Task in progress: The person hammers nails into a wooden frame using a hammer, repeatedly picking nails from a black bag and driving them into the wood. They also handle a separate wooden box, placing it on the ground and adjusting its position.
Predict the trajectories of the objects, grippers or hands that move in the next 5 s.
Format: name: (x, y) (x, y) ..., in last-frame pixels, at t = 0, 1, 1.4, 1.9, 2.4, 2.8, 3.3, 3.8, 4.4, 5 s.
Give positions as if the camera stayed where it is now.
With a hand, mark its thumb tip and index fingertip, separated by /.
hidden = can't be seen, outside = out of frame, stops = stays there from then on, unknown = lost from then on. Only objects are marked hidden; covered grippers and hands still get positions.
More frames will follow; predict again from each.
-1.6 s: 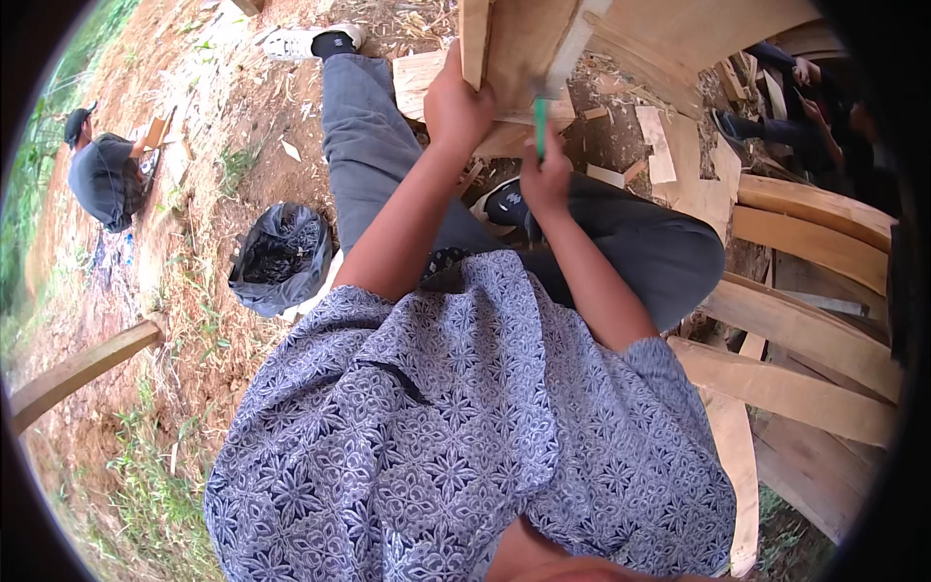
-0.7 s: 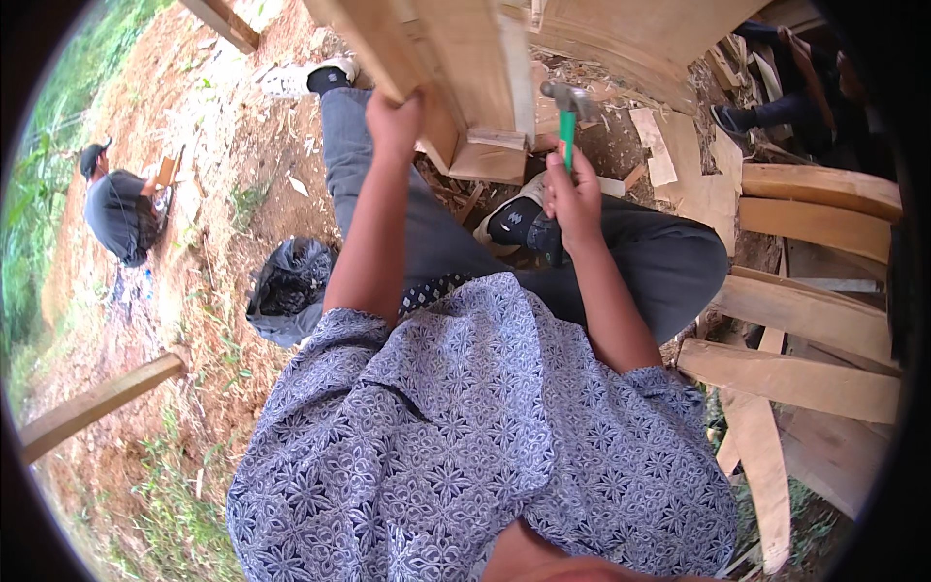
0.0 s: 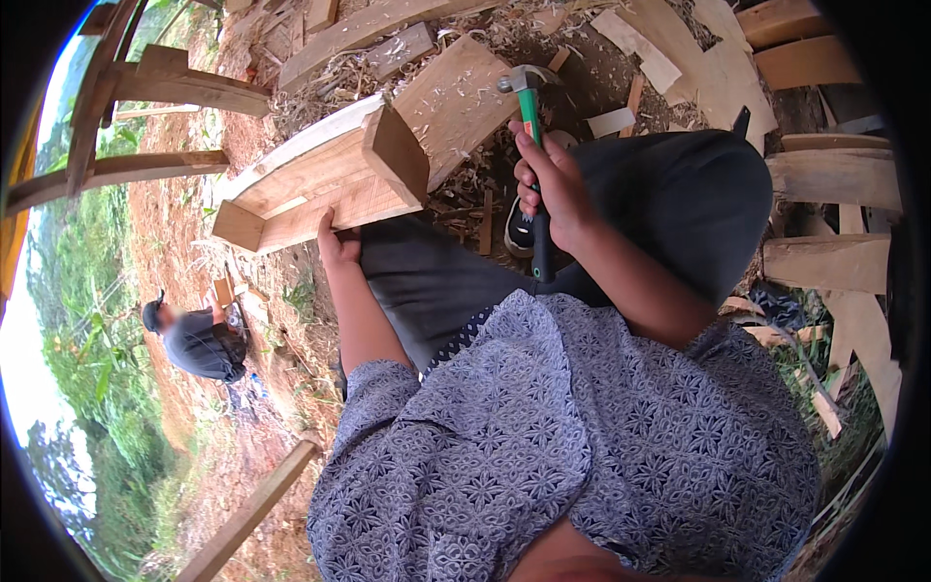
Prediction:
green-handled claw hammer: (534, 143) (516, 158) (501, 164) (509, 143) (510, 146) (563, 146) (543, 156) (485, 104) (479, 113) (480, 119)
curved wooden box frame: (320, 175) hidden hidden (354, 218) (381, 207) (317, 148) (284, 131) (391, 72) (396, 49) (384, 42)
right hand: (521, 136)/(509, 131) (499, 166)/(491, 157) (475, 190)/(477, 166) (447, 200)/(472, 121) (440, 201)/(470, 120) (540, 144)/(541, 129) (530, 166)/(528, 141) (493, 132)/(482, 98) (490, 143)/(484, 113) (487, 137)/(482, 107)

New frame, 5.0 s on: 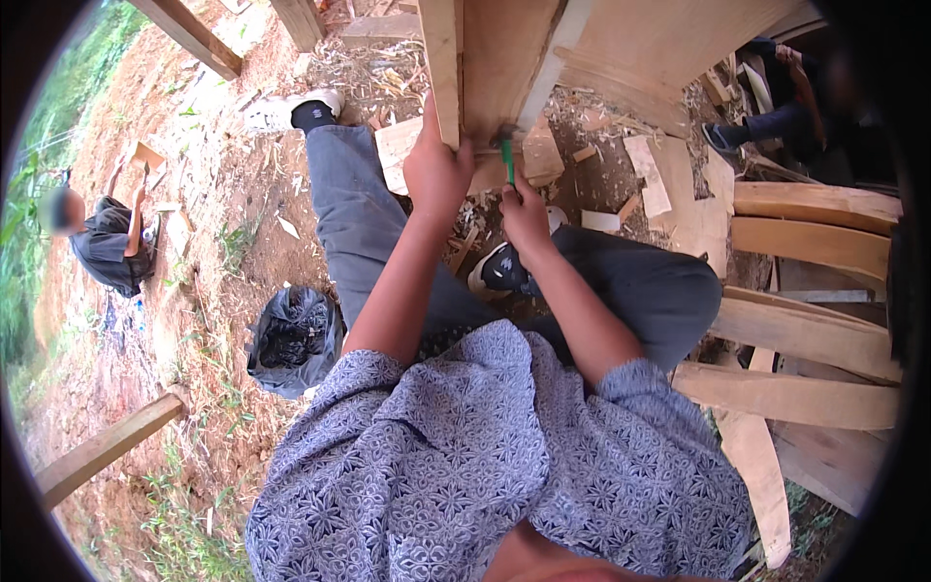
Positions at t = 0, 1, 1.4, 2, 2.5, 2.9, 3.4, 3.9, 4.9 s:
green-handled claw hammer: (509, 167) (559, 192) (529, 174) (536, 170) (536, 170) (536, 172) (534, 170) (518, 166) (501, 175)
curved wooden box frame: (495, 61) (500, 74) (504, 67) (508, 30) (508, 30) (508, 30) (508, 30) (508, 30) (408, 35)
left hand: (462, 136)/(430, 90) (461, 146)/(439, 103) (450, 153)/(440, 119) (280, 323)/(280, 316) (318, 331)/(311, 325) (319, 318)/(313, 312) (282, 312)/(286, 310) (387, 252)/(382, 256) (482, 154)/(482, 144)
right hand: (507, 185)/(515, 159) (544, 200)/(550, 180) (525, 179)/(519, 185) (530, 179)/(527, 172) (531, 178)/(529, 170) (531, 182)/(528, 173) (530, 180)/(525, 178) (516, 183)/(511, 175) (501, 193)/(504, 180)

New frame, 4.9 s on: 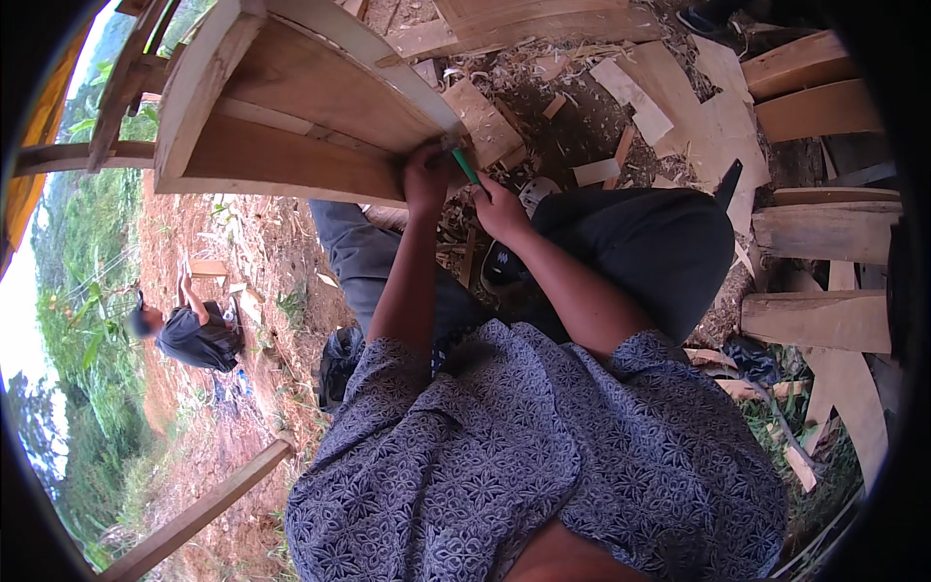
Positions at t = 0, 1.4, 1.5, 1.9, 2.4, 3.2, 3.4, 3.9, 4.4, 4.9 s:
green-handled claw hammer: (468, 170) (499, 154) (499, 154) (494, 157) (492, 160) (481, 162) (481, 163) (467, 162) (471, 139) (470, 158)
left hand: (444, 158)/(440, 148) (449, 140)/(446, 139) (449, 140)/(445, 136) (451, 142)/(446, 135) (456, 140)/(452, 138) (457, 141)/(452, 136) (456, 141)/(452, 137) (458, 145)/(455, 137) stops
right hand: (473, 188)/(476, 172) (497, 174)/(494, 165) (496, 174)/(495, 164) (492, 179)/(491, 166) (489, 181)/(489, 168) (481, 183)/(484, 165) (480, 183)/(482, 165) (473, 179)/(470, 158) (476, 172)/(472, 145) (477, 180)/(477, 155)

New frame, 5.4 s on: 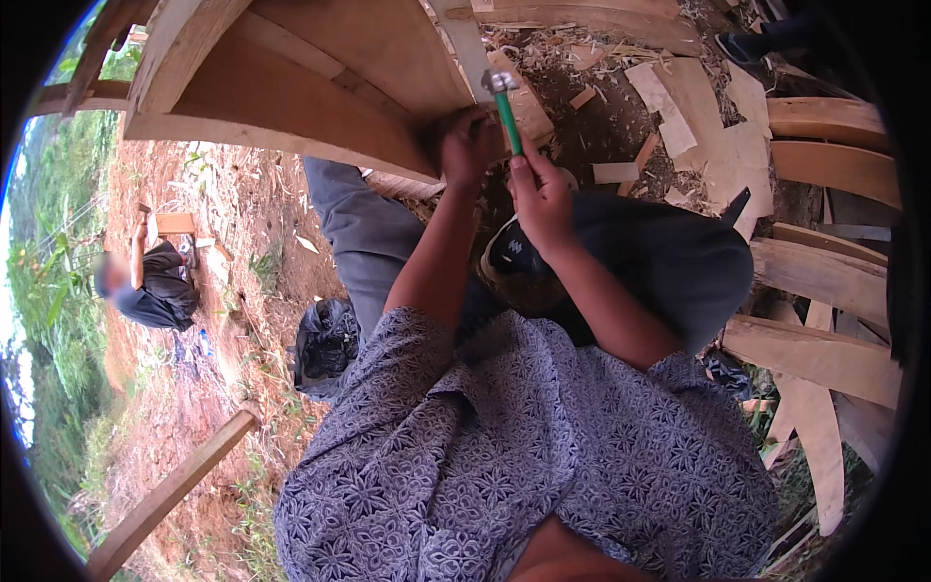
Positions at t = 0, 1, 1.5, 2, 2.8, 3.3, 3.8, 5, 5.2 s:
green-handled claw hammer: (511, 127) (535, 110) (556, 93) (529, 109) (535, 92) (514, 124) (517, 140) (508, 145) (543, 99)
curved wooden box frame: (313, 70) (363, 131) (342, 153) (339, 166) (339, 176) (344, 172) (342, 170) (336, 173) (347, 178)
left hand: (489, 123)/(485, 113) (254, 94)/(135, 71) (258, 82)/(127, 75) (255, 85)/(121, 84) (266, 81)/(130, 79) (262, 83)/(127, 80) (250, 78)/(117, 81) (258, 80)/(126, 81) (259, 75)/(128, 69)
right hand: (514, 162)/(512, 133) (535, 151)/(528, 118) (546, 141)/(541, 95) (517, 154)/(511, 107) (521, 147)/(521, 94) (504, 157)/(505, 120) (515, 152)/(521, 122) (509, 173)/(508, 150) (507, 150)/(503, 116)

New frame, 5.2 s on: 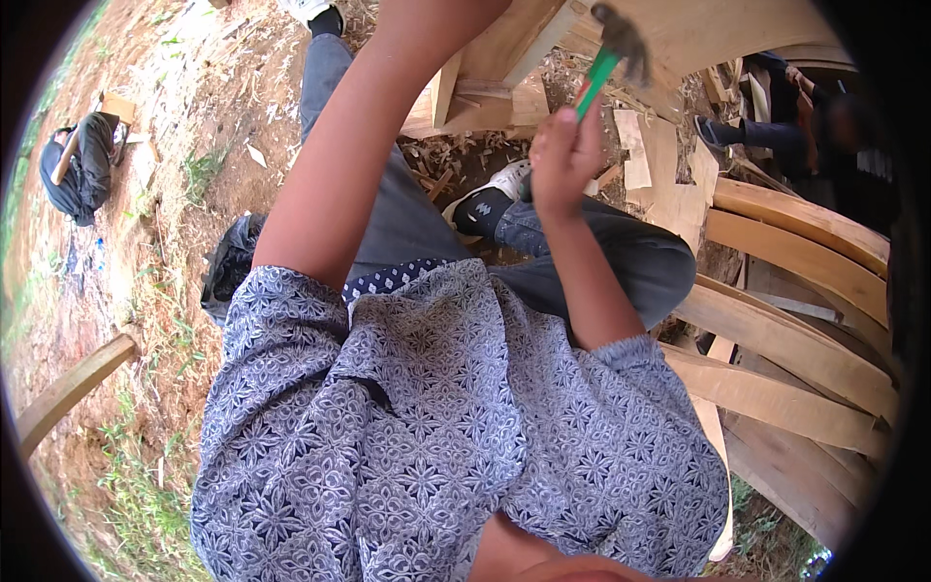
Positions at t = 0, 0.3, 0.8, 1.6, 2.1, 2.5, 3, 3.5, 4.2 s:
green-handled claw hammer: (589, 93) (582, 88) (556, 122) (520, 115) (559, 136) (550, 155) (503, 151) (509, 153) (500, 142)
curved wooden box frame: (495, 44) (495, 39) (507, 48) (493, 47) (475, 31) (334, 15) (275, 55) (314, 25) (451, 25)
right hand: (544, 116)/(546, 92) (550, 115)/(553, 89) (528, 128)/(542, 111) (528, 131)/(515, 131) (561, 148)/(544, 144) (539, 150)/(530, 158) (493, 148)/(482, 160) (498, 149)/(489, 151) (496, 162)/(498, 152)

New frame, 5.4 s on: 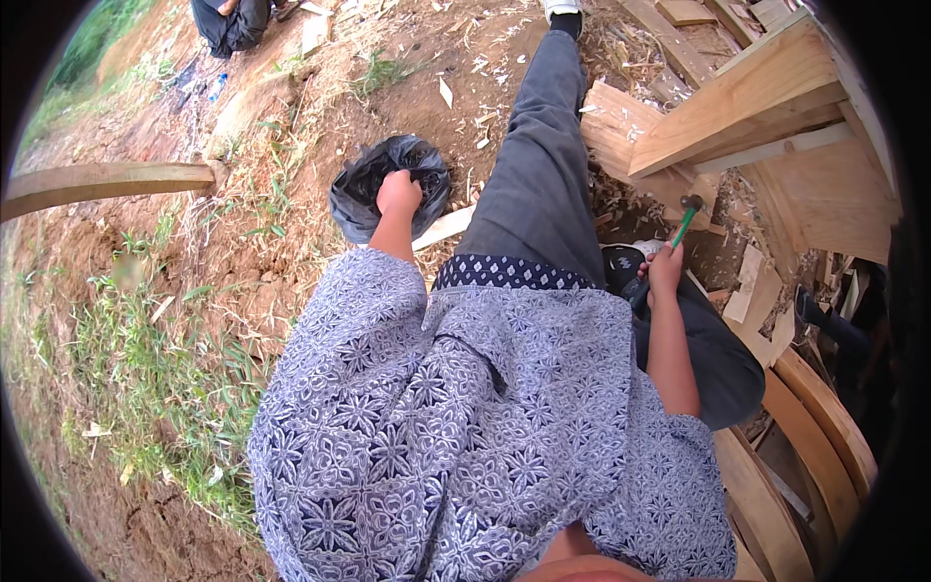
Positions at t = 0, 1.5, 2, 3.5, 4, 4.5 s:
green-handled claw hammer: (681, 234) (641, 205) (630, 206) (646, 231) (680, 188) (671, 189)
curved wooden box frame: (756, 113) (644, 28) (605, 2) (604, 32) (654, 74) (666, 86)
left hand: (415, 184)/(409, 182) (649, 144)/(650, 136) (632, 133)/(632, 128) (642, 155)/(639, 145) (647, 163)/(645, 158) (644, 167)/(641, 158)
right hand: (668, 243)/(664, 240) (629, 221)/(636, 215) (617, 224)/(625, 216) (633, 245)/(639, 238) (669, 214)/(670, 195) (664, 214)/(665, 196)

